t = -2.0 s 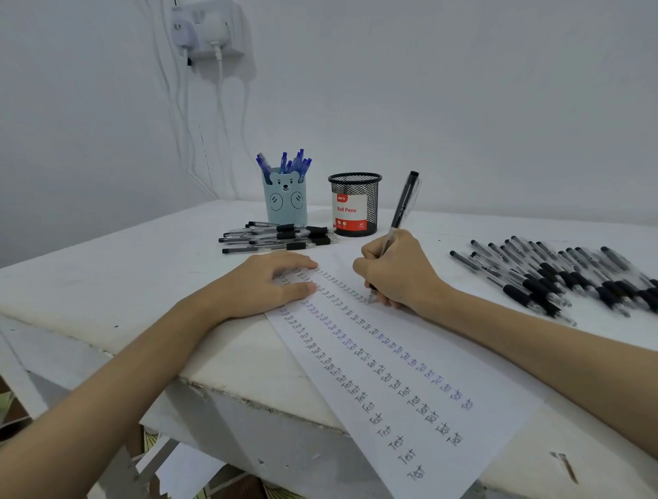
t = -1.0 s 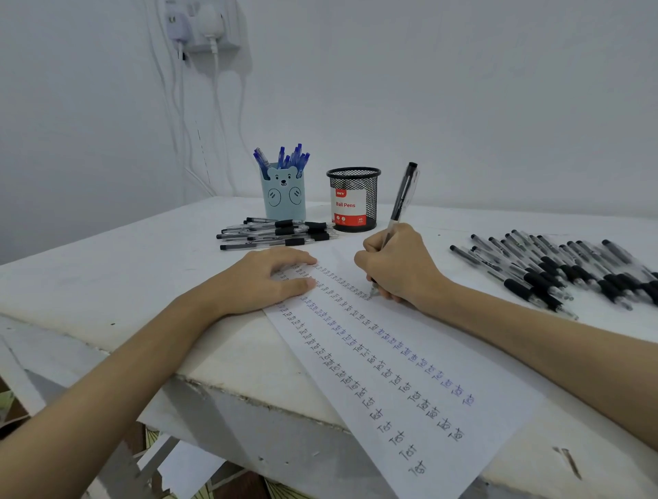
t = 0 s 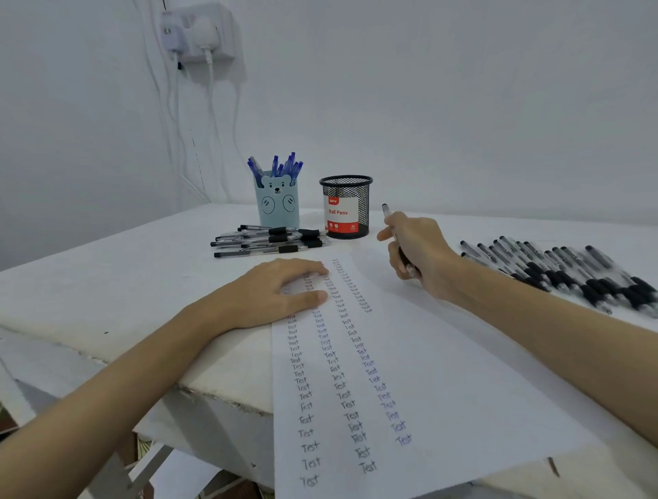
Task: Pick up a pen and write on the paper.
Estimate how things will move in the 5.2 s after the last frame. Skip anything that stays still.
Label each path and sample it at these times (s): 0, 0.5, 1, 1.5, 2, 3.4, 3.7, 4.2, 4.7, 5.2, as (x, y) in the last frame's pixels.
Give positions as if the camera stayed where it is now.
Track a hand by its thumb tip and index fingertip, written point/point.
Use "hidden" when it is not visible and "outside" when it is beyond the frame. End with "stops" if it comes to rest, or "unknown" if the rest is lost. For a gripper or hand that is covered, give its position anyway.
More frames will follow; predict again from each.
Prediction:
black retractable pen: (399, 242) (436, 258) (449, 262) (463, 267) stops
black retractable pen: hidden hidden hidden (297, 233) (310, 229) (380, 210) (404, 206) (428, 213) (421, 233) (425, 235)
white sheet of paper with writing: (386, 365) (379, 348) (379, 348) (379, 348) (379, 348) (406, 359) (411, 364) stops
left hand: (331, 292)/(335, 269) (325, 289)/(336, 267) (302, 274)/(315, 261) (271, 270)/(276, 264) (272, 271)/(275, 265) (299, 282)/(307, 270) (298, 283)/(307, 271) (327, 278)/(332, 266) (341, 281)/(345, 264) (335, 281)/(341, 264)
right hand: (390, 216)/(380, 238) (427, 249)/(433, 237) (394, 222)/(390, 225) (321, 231)/(314, 221) (328, 223)/(325, 219) (390, 147)/(385, 207) (420, 143)/(421, 200) (412, 178)/(380, 237) (370, 245)/(376, 274) (376, 261)/(392, 276)

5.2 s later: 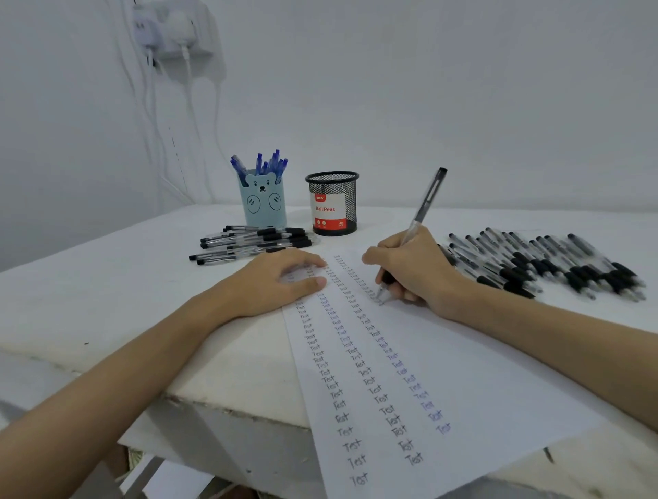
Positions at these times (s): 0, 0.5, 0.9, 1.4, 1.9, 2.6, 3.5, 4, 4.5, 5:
black retractable pen: (413, 229) (415, 228) (410, 232) (408, 232) (404, 233) (406, 231) (418, 228) (410, 249) (409, 243) (442, 252)
right hand: (365, 258)/(382, 273) (365, 250)/(373, 262) (376, 265)/(397, 272) (374, 265)/(396, 275) (374, 266)/(393, 276) (378, 262)/(397, 274) (379, 255)/(389, 266) (395, 217)/(388, 244) (392, 238)/(385, 245) (435, 242)/(444, 243)

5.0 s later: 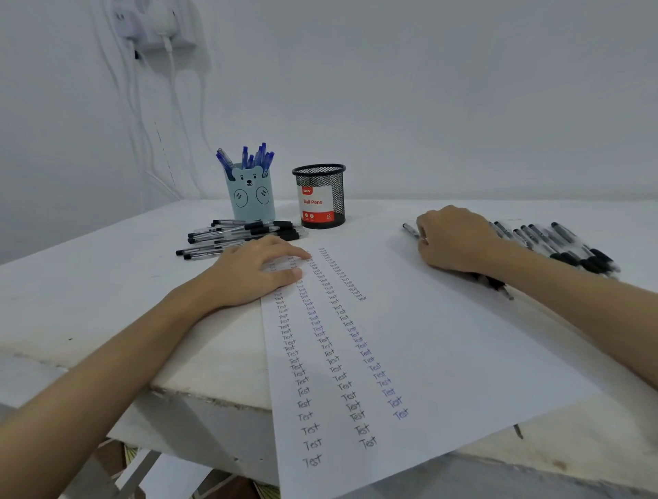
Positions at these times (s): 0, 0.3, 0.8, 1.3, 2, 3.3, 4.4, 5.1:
black retractable pen: hidden hidden (256, 237) (244, 243) (362, 166) (388, 212) (378, 223) (377, 221)
left hand: (306, 267)/(316, 254) (304, 269)/(313, 256) (234, 270)/(239, 266) (228, 271)/(237, 266) (255, 260)/(259, 260) (314, 280)/(320, 254) (316, 281)/(320, 254) (320, 278)/(320, 255)
right hand: (420, 231)/(429, 233) (418, 232)/(428, 226) (309, 233)/(303, 239) (263, 239)/(257, 234) (355, 196)/(351, 192) (337, 221)/(345, 258) (349, 261)/(365, 265) (349, 258)/(364, 266)

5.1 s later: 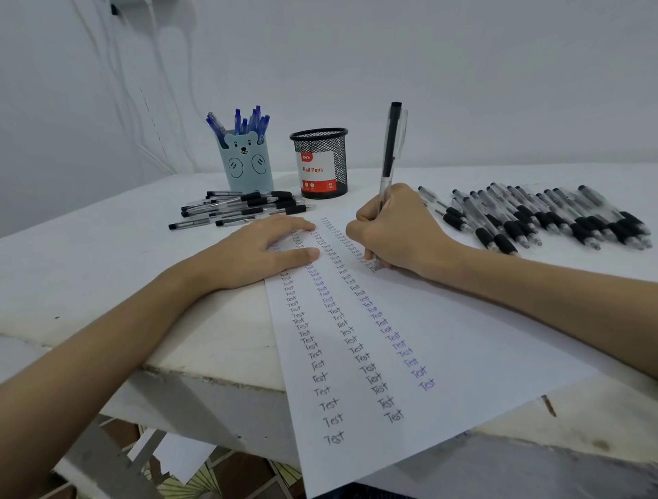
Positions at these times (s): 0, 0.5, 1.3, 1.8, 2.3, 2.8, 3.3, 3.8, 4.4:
black retractable pen: (386, 183) (388, 183) (399, 189) (398, 205) (402, 200) (440, 211) stops
black retractable pen: (264, 215) (264, 215) (264, 215) (264, 215) (264, 215) (264, 215) (264, 215) (242, 207) (330, 141)
left hand: (323, 249)/(322, 225) (326, 253)/(323, 226) (318, 249)/(322, 225) (318, 251)/(323, 226) (318, 249)/(322, 226) (317, 250)/(323, 225) (267, 239)/(273, 228) (246, 246)/(252, 235) (246, 238)/(256, 232)
right hand: (354, 227)/(372, 234) (356, 226)/(373, 233) (362, 184)/(380, 200) (384, 169)/(373, 202) (391, 180)/(383, 199) (434, 203)/(451, 196) (332, 180)/(333, 194) (279, 205)/(275, 203) (284, 113)/(341, 160)

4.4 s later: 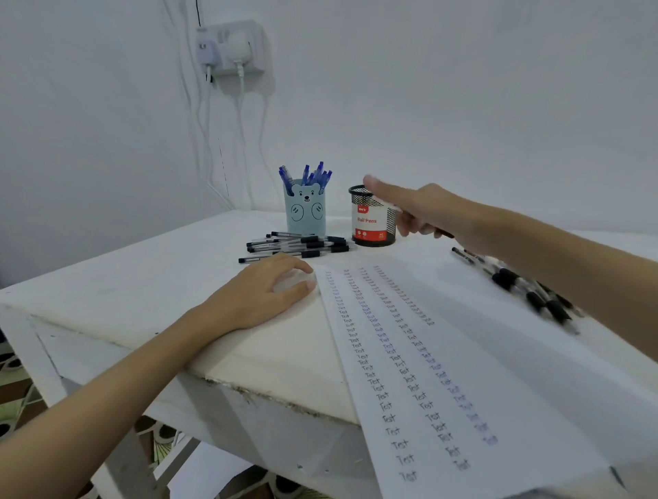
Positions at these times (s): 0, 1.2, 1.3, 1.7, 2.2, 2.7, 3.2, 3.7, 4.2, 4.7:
black retractable pen: (416, 216) (466, 253) (461, 256) (456, 258) (458, 255) (452, 255) (453, 254) (481, 254) (486, 259) (495, 277)
white sheet of paper with writing: (452, 370) (454, 390) stops
left hand: (317, 281)/(319, 274) (362, 294)/(374, 284) (362, 294)/(374, 284) (360, 296)/(364, 284) (359, 295)/(364, 282) (360, 295)/(364, 284) (360, 295)/(364, 284) (372, 297)/(368, 283) (371, 296)/(374, 279) (346, 290)/(349, 274)
right hand: (365, 182)/(408, 222) (408, 280)/(433, 301) (412, 289)/(444, 297) (414, 289)/(447, 306) (412, 284)/(438, 300) (412, 286)/(431, 318) (411, 283)/(434, 289) (446, 233)/(470, 247) (464, 247)/(470, 260) (498, 261)/(496, 263)

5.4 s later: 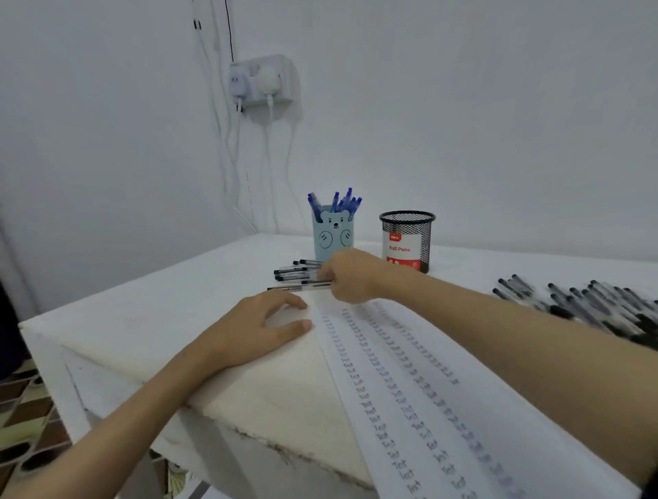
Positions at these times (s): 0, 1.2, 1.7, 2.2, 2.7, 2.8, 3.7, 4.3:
black retractable pen: (308, 286) (563, 242) (568, 259) (548, 297) (538, 307) (538, 304) stops
white sheet of paper with writing: (468, 412) (468, 412) (513, 436) (508, 442) stops
left hand: (312, 323)/(311, 309) (356, 321)/(356, 311) (409, 333)/(402, 314) (402, 329)/(400, 314) stops
right hand: (337, 278)/(324, 281) (545, 162)/(550, 238) (526, 244)/(478, 284) (464, 302)/(484, 343) (479, 333)/(522, 342) (482, 331)/(523, 341) (484, 328)/(523, 342) (487, 326)/(524, 338)

